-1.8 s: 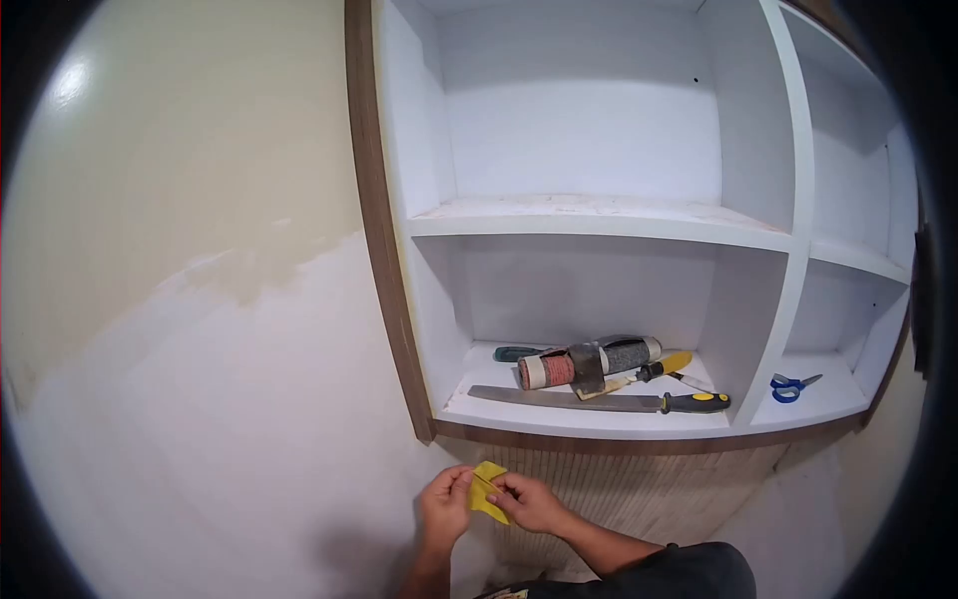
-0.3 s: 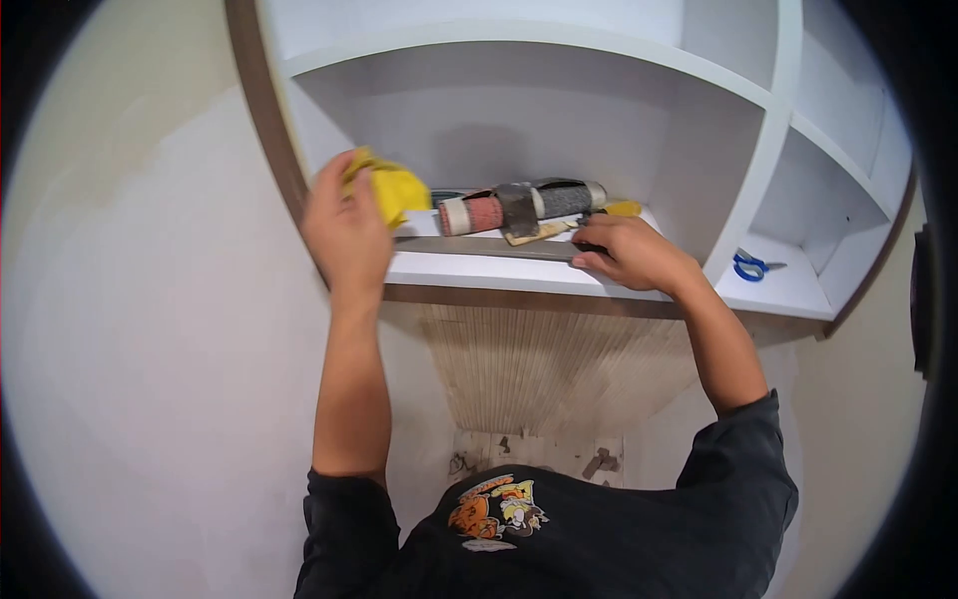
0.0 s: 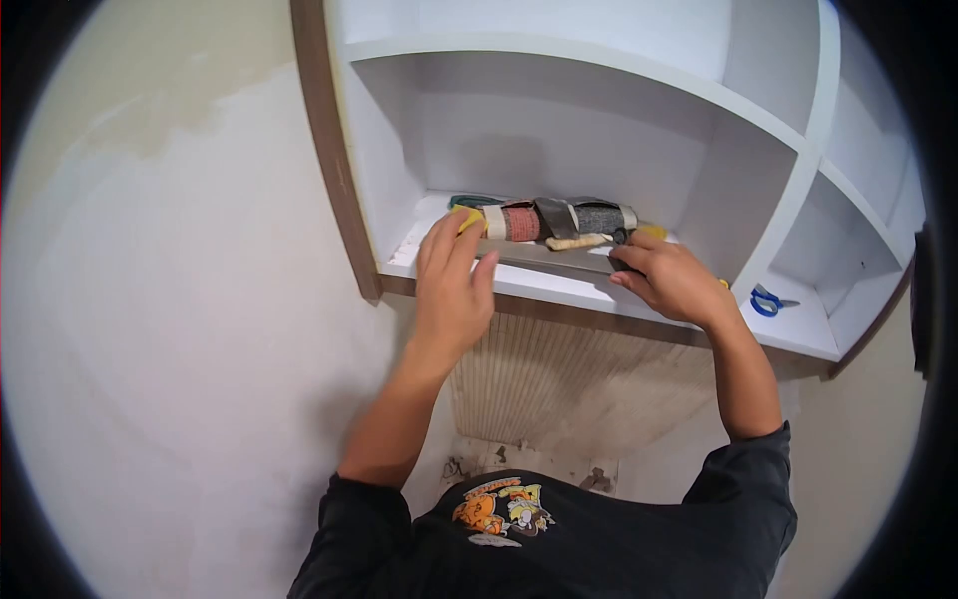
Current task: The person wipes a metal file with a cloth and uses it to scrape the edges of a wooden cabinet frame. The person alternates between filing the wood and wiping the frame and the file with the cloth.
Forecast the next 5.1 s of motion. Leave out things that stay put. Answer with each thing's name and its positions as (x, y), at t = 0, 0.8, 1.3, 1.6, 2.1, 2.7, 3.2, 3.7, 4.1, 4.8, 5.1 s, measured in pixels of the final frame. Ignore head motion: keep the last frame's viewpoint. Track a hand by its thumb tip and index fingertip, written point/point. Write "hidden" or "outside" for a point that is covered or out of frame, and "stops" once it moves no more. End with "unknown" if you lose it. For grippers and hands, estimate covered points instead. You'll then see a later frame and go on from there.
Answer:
yellow cloth: (470, 219) (451, 298) (496, 410) (459, 391) (468, 399) (444, 385) (479, 387) (500, 395) (542, 419) (510, 392) (474, 393)
metal file with black and yellow handle: (584, 262) (563, 337) (536, 424) (553, 432) (555, 438) (554, 453) (552, 450) (555, 449) stops
left hand: (485, 253)/(475, 222) (442, 309)/(441, 300) (486, 416)/(490, 404) (455, 401)/(458, 392) (462, 403)/(463, 394) (439, 386)/(441, 378) (465, 387)/(471, 379) (488, 399)/(496, 391) (529, 428)/(538, 421) (503, 408)/(509, 400) (462, 393)/(467, 385)
right hand: (616, 279)/(619, 258) (613, 367)/(618, 338) (557, 436)/(560, 420) (574, 444)/(577, 430) (574, 453)/(578, 439) (570, 467)/(568, 478) (565, 465)/(567, 475) (566, 461)/(567, 474) (574, 444)/(557, 453) (561, 456)/(559, 461) (574, 463)/(561, 460)

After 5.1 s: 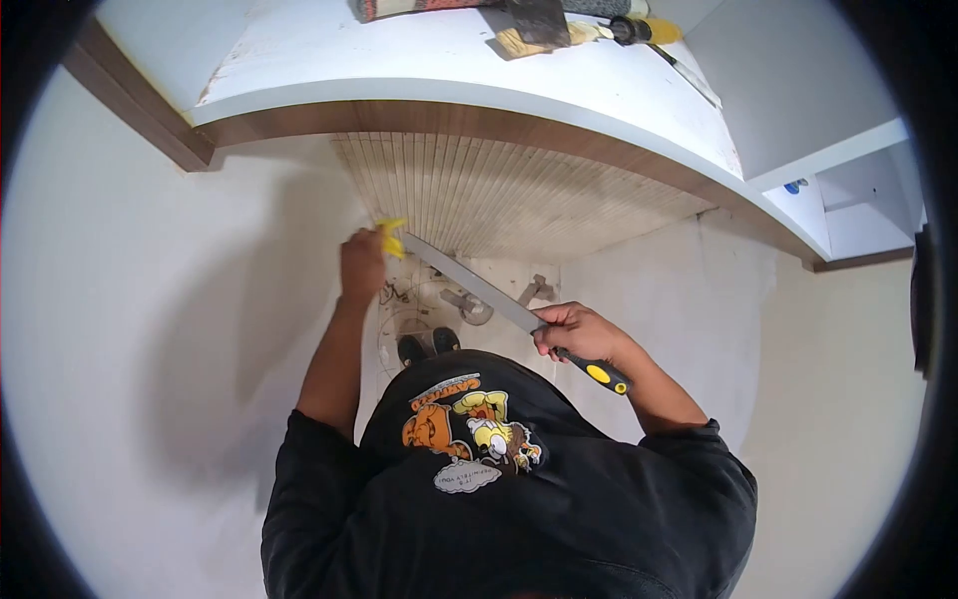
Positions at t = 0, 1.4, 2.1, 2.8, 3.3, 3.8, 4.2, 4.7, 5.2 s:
yellow cloth: (392, 237) (515, 288) hidden (145, 9) stops
metal file with black and yellow handle: (516, 311) (516, 304) (547, 320) (498, 185) (319, 223) (223, 79) hidden outside outside
left hand: (377, 243)/(382, 230) (494, 293)/(501, 285) (194, 8)/outside (327, 254)/(282, 142) (254, 180)/(220, 90) (368, 201)/(360, 129) unknown
right hand: (540, 337)/(521, 330) (554, 320)/(539, 298) (616, 350)/(586, 314) (627, 331)/(642, 280) (314, 279)/outside unknown

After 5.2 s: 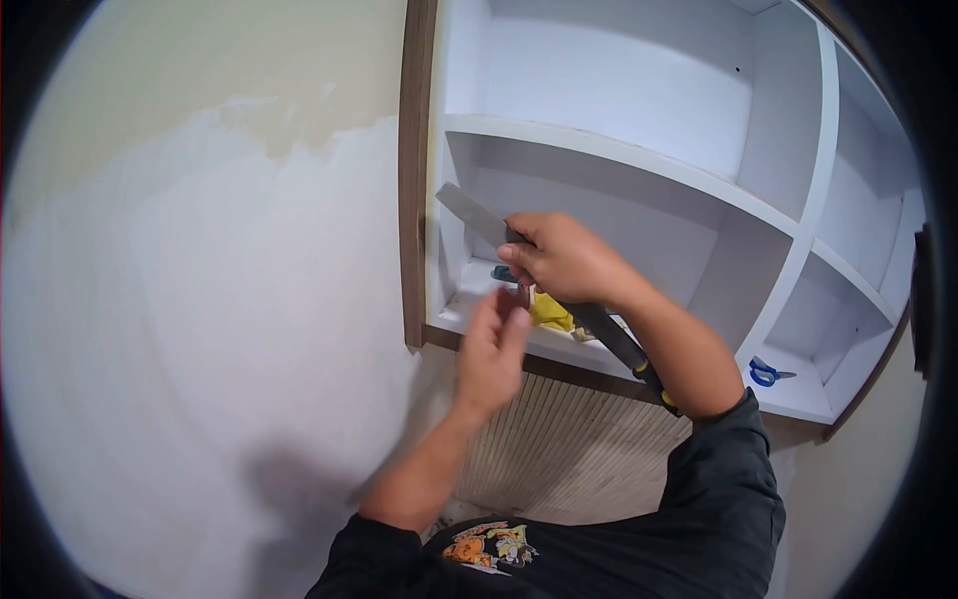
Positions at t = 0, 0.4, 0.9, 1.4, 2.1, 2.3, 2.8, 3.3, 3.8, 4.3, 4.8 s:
metal file with black and yellow handle: (569, 297) (532, 318) (499, 324) (541, 299) (552, 273) (559, 276) (581, 288) (586, 292) (579, 305) (575, 298) (574, 299)
left hand: (524, 314)/(516, 284) (538, 329)/(529, 305) (518, 375)/(495, 337) (454, 343)/(440, 309) (418, 343)/(407, 305) (420, 312)/(391, 276) (427, 324)/(410, 283) (410, 318)/(395, 301) (433, 355)/(417, 318) (412, 343)/(405, 336) (417, 332)/(408, 334)
right hand: (503, 250)/(519, 257) (472, 257)/(485, 261) (479, 302)/(480, 271) (540, 321)/(527, 270) (552, 291)/(530, 258) (558, 289)/(535, 256) (563, 297)/(542, 269) (560, 299)/(540, 276) (549, 314)/(528, 293) (550, 313)/(526, 295) (547, 312)/(518, 297)

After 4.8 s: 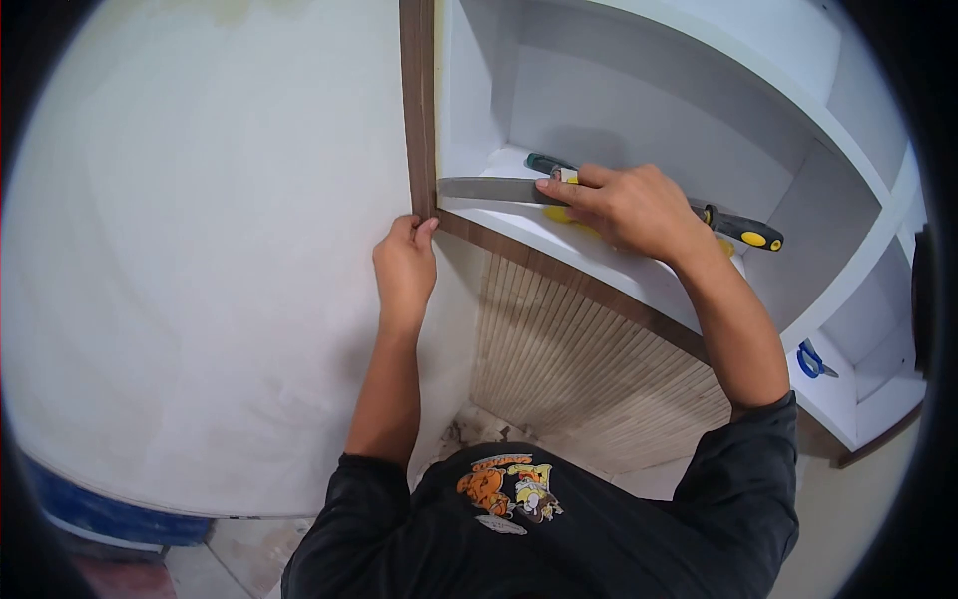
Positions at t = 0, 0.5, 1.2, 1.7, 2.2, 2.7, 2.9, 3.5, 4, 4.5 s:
metal file with black and yellow handle: (611, 199) (618, 194) (624, 198) (619, 216) (608, 208) (615, 213) (595, 209) (587, 209) (606, 204) (604, 199)
left hand: (426, 219)/(418, 221) (422, 181)/(417, 193) (413, 169)/(416, 182) (448, 276)/(435, 222) (446, 284)/(429, 225) (451, 291)/(439, 230) (436, 294)/(422, 236) (438, 308)/(426, 256) (446, 312)/(433, 261) (452, 295)/(440, 242)
right hand: (575, 210)/(540, 186) (584, 203)/(553, 176) (584, 207)/(557, 180) (590, 238)/(555, 212) (591, 232)/(556, 208) (600, 237)/(554, 213) (585, 233)/(537, 213) (576, 236)/(529, 229) (578, 230)/(533, 225) (583, 222)/(540, 214)

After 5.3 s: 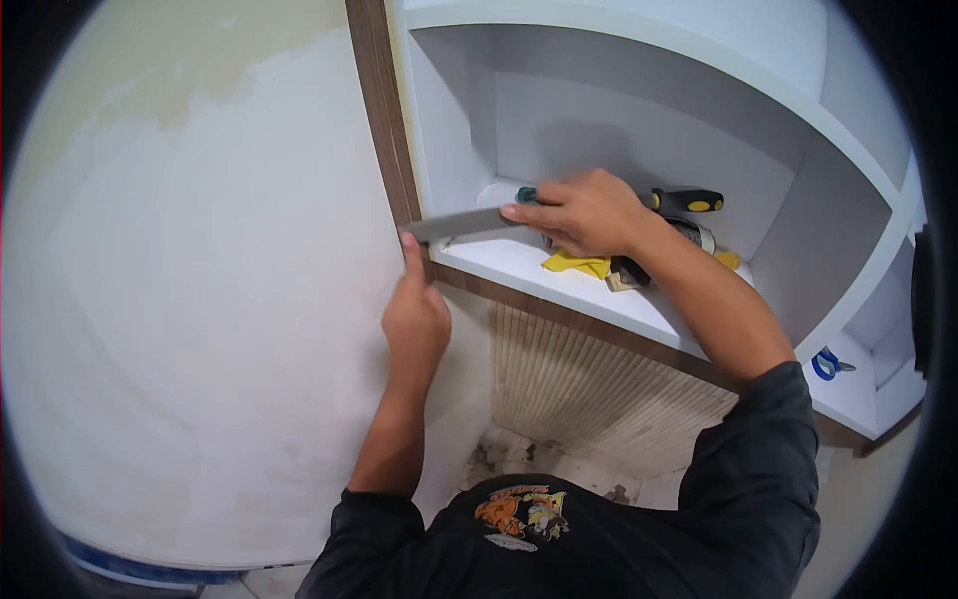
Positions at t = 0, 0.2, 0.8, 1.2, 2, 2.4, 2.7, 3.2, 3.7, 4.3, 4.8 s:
metal file with black and yellow handle: (564, 208) (546, 198) (559, 204) (558, 201) (550, 197) (565, 211) (568, 218) (551, 190) (555, 194) (550, 184) (563, 189)
left hand: (424, 290)/(408, 236) (414, 282)/(395, 227) (417, 277)/(398, 222) (414, 272)/(395, 216) (413, 271)/(391, 212) (420, 279)/(401, 222) (429, 301)/(415, 246) (405, 264)/(379, 207) (400, 234)/(378, 169) (391, 219)/(374, 154) (401, 210)/(388, 147)
right hand: (544, 226)/(498, 213) (533, 220)/(488, 209) (541, 224)/(497, 208) (538, 220)/(495, 200) (529, 214)/(493, 197) (539, 226)/(498, 211) (540, 239)/(499, 227) (529, 208)/(485, 189) (533, 209)/(491, 180) (524, 200)/(483, 163) (531, 193)/(493, 153)

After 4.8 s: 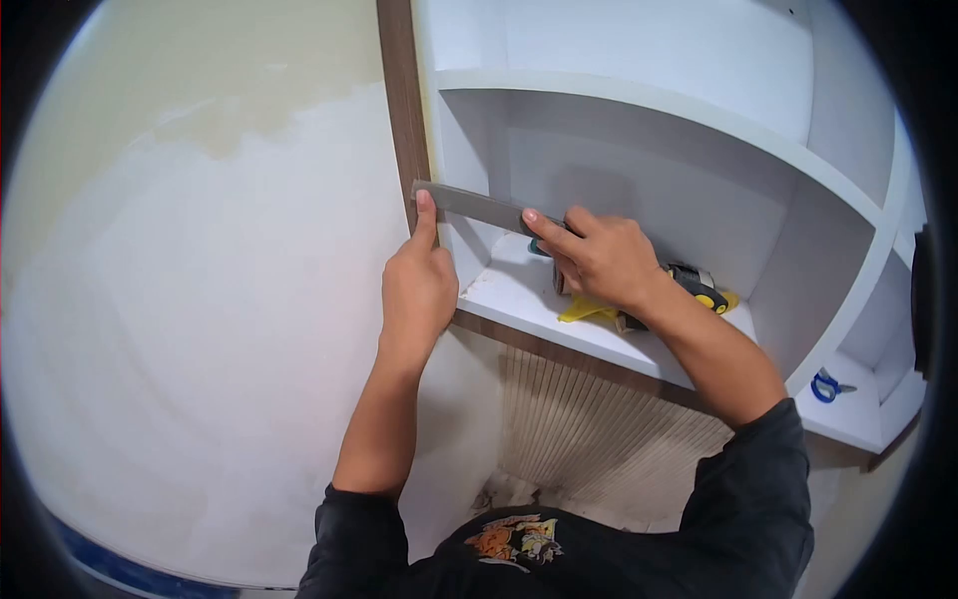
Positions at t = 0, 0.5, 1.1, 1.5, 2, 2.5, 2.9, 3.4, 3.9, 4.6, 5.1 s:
metal file with black and yellow handle: (576, 237) (566, 234) (574, 243) (566, 239) (572, 255) (558, 246) (573, 261) (561, 238) (554, 221) (560, 234) (554, 207)
left hand: (432, 249)/(425, 190) (419, 234)/(410, 178) (426, 249)/(418, 198) (421, 252)/(414, 207) (418, 265)/(414, 221) (412, 264)/(408, 223) (425, 265)/(420, 229) (424, 251)/(419, 213) (422, 228)/(416, 188) (428, 230)/(422, 194) (423, 205)/(421, 172)
right hand: (548, 240)/(518, 203) (545, 248)/(514, 214) (541, 248)/(511, 213) (541, 250)/(508, 220) (538, 259)/(508, 233) (529, 256)/(500, 231) (534, 263)/(509, 236) (540, 252)/(508, 224) (532, 231)/(503, 200) (538, 245)/(509, 218) (537, 220)/(505, 181)

